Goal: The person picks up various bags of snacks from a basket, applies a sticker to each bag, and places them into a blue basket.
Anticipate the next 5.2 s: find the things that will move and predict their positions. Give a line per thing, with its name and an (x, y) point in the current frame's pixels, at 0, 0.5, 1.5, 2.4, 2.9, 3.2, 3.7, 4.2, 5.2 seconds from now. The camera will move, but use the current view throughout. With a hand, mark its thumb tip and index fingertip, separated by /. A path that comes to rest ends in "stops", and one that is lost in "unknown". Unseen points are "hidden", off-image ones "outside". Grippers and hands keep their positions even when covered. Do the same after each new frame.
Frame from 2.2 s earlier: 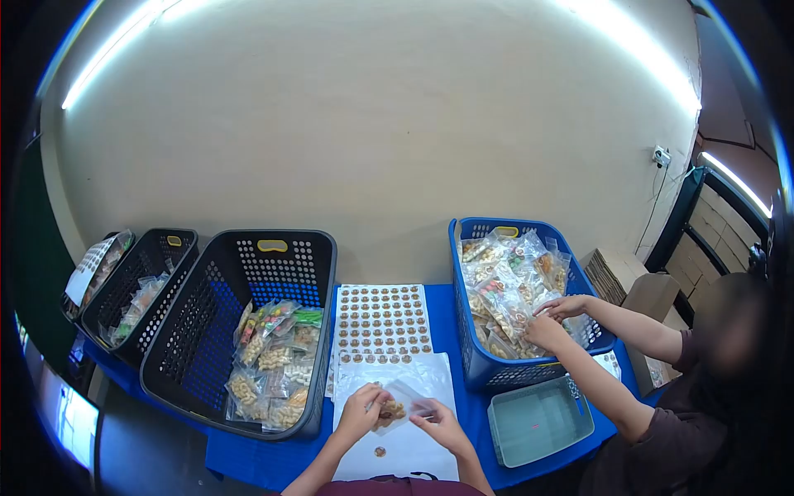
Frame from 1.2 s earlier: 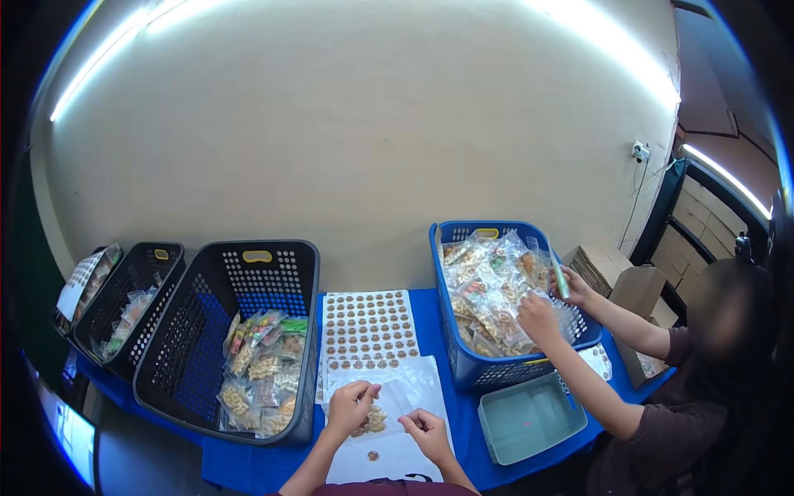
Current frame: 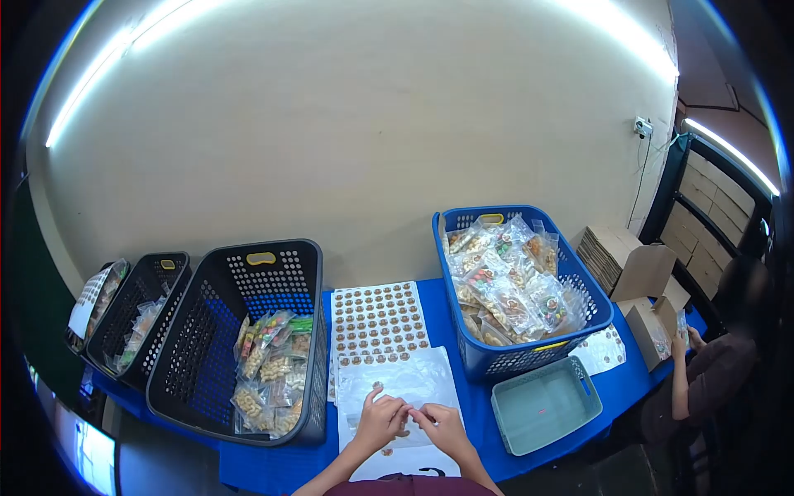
clear bag of yellow snacks: (402, 422) (394, 393) (384, 387) (382, 380) (648, 347) (637, 338) (504, 302) stops
left hand: (409, 409)/(406, 412) (373, 368)/(372, 384) (326, 364)/(377, 358) (389, 391)/(386, 377) (288, 383)/(281, 364) (300, 382)/(297, 372) (304, 385)/(302, 378) (256, 307)/(261, 306) (299, 402)/(296, 383)
right hand: (413, 414)/(421, 418) (413, 414)/(421, 418) (406, 423)/(406, 422) (406, 422)/(405, 417) (604, 394)/(604, 378) (601, 382)/(600, 366) (511, 365)/(504, 384) (538, 392)/(535, 406) unknown

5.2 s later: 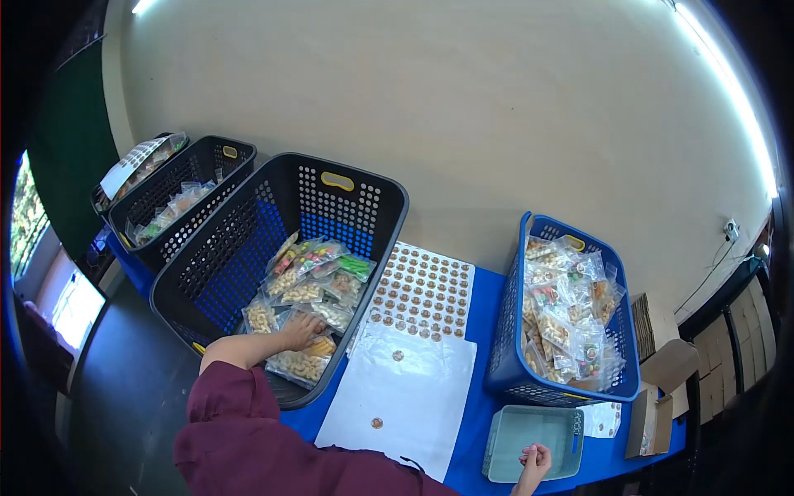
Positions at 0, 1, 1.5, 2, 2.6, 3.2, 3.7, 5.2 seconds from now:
clear bag of white snacks: hidden (461, 393) (466, 413) (504, 423) (370, 345) (275, 274) (289, 274) (319, 282)
left hand: (316, 343)/(321, 322) (405, 382)/(430, 375) (421, 390)/(436, 372) (405, 308)/(409, 305) (372, 352)/(358, 325) (266, 271)/(261, 260) (283, 270)/(273, 262) (322, 279)/(309, 266)

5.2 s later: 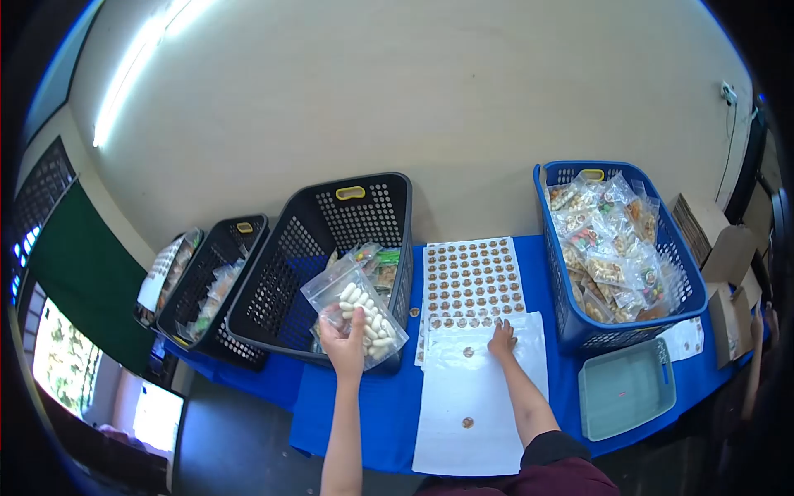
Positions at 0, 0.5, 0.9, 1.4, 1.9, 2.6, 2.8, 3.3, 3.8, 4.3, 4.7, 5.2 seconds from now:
clear bag of white snacks: (357, 315) (356, 316) (360, 317) (364, 319) (405, 391) outside outside outside (576, 439) (555, 413) (447, 444) (508, 423)
round brown sticker: (498, 321) (492, 328) (502, 338) (496, 345) (488, 410) outside outside outside (580, 448) (556, 420) (587, 416) (625, 408)
left hand: (359, 311)/(344, 304) (360, 312)/(344, 304) (364, 313)/(348, 305) (367, 314)/(353, 307) (403, 403)/(393, 377) outside outside outside/(469, 487) (566, 447)/(565, 431) (554, 421)/(540, 402) (452, 458)/(442, 444) (514, 440)/(510, 426)
right hand: (495, 339)/(501, 324) (492, 338)/(491, 336) (503, 335)/(506, 334) (498, 341)/(495, 343) (495, 408)/(490, 402) outside outside outside (590, 446)/(591, 444) (563, 420)/(579, 406) (457, 455)/(463, 440) (517, 436)/(522, 422)

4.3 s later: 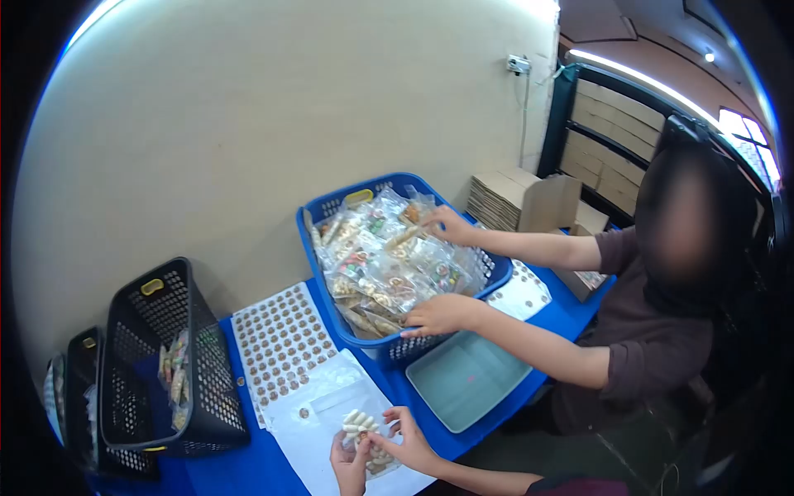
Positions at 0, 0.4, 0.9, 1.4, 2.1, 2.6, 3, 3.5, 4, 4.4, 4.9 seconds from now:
clear bag of white snacks: (362, 434) (292, 488) (318, 456) (459, 377) (480, 363) (493, 367) (472, 375) (380, 405) (328, 423) (312, 441) (316, 448)
round brown sticker: (363, 440) (391, 428) (427, 408) (465, 385) (483, 370) (496, 374) (448, 394) (384, 414) (329, 424) (323, 435) (315, 448)
left hand: (365, 442)/(346, 429) outside/(290, 489) (328, 470)/(323, 458) (466, 387)/(453, 375) (473, 369)/(472, 362) (495, 372)/(485, 365) (475, 372)/(466, 363) (382, 418)/(375, 407) (324, 423)/(323, 417) (308, 441)/(309, 435) (311, 449)/(309, 445)
right hand: (370, 438)/(384, 420) (306, 495)/(307, 481) (334, 465)/(336, 451) (471, 381)/(467, 358) (494, 364)/(484, 358) (506, 364)/(496, 361) (480, 391)/(473, 367) (392, 418)/(384, 403) (436, 344)/(374, 344) (408, 270)/(410, 298) (342, 432)/(336, 436)

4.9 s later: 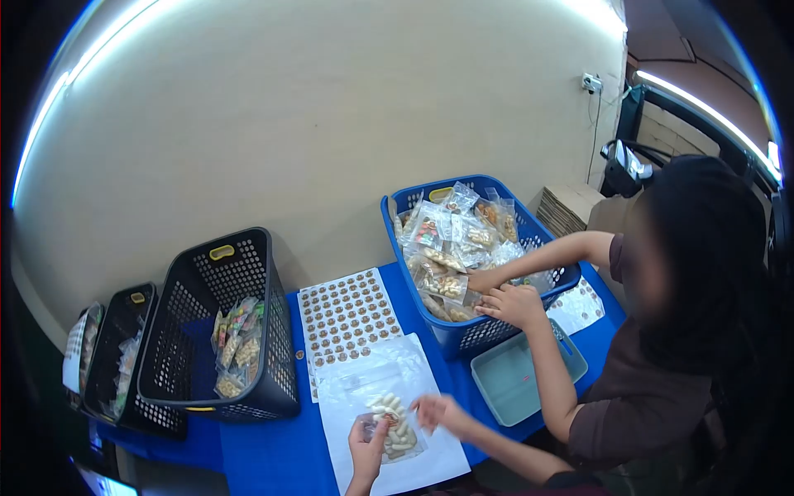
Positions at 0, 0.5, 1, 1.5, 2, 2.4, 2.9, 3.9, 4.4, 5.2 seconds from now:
clear bag of white snacks: (391, 420) (423, 400) (449, 407) (436, 426) (447, 447) (456, 424) (504, 383) (487, 393) (499, 419) (521, 392)
round brown sticker: (390, 420) (426, 407) (451, 413) (451, 433) (452, 454) (462, 433) hidden hidden hidden hidden
left hand: (386, 421)/(383, 417) (423, 408)/(420, 400) (445, 410)/(444, 403) (442, 436)/(441, 429) (448, 460)/(446, 445) (461, 437)/(459, 428) (498, 382)/(496, 378) (490, 365)/(488, 375) (496, 388)/(500, 392) (538, 367)/(532, 373)
right hand: (420, 406)/(411, 410) (438, 409)/(429, 409) (458, 405)/(452, 403) (450, 433)/(444, 427) (457, 456)/(452, 447) (465, 439)/(465, 421) (508, 400)/(509, 379) (528, 395)/(531, 392) (526, 417)/(521, 403) (549, 374)/(550, 372)

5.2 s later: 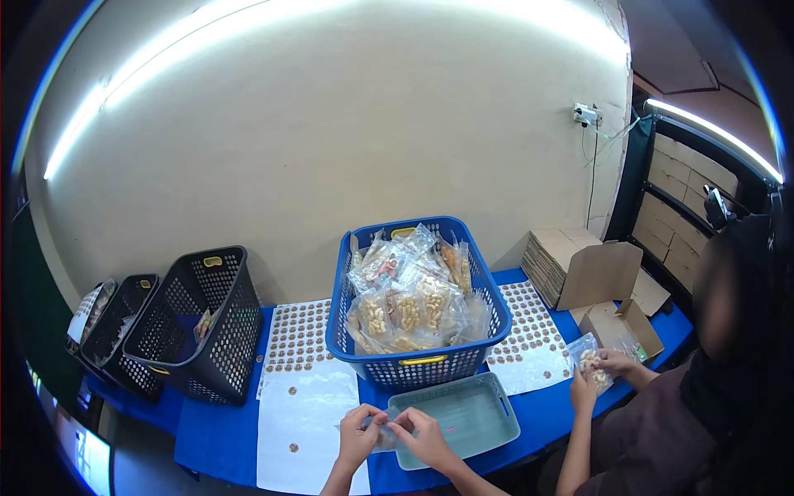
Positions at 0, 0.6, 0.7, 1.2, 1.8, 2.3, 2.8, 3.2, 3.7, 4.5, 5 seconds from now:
clear bag of white snacks: (376, 434) (316, 398) (344, 427) (399, 403) (335, 409) (330, 336) (331, 327) stops
round brown sticker: hidden hidden (350, 425) (406, 408) (337, 409) (327, 331) hidden hidden hidden hidden hidden
clear bag of pale yellow snacks: hidden hidden hidden hidden hidden hidden hidden hidden hidden (235, 357) (169, 322)
left hand: (386, 415)/(382, 419) (293, 374)/(305, 388) (311, 377)/(321, 395) (388, 411)/(405, 407) (344, 426)/(346, 422) (321, 343)/(333, 353) (234, 398)/(248, 398) (151, 319)/(157, 313) (226, 343)/(226, 336) (229, 365)/(230, 361) (165, 327)/(166, 313)
right hand: (392, 425)/(400, 425) (399, 445)/(403, 444) (401, 436)/(397, 432) (427, 429)/(427, 430) (428, 386)/(411, 396) (408, 376)/(401, 399) (373, 419)/(360, 402) (279, 382)/(301, 378) (299, 459)/(321, 423) stops

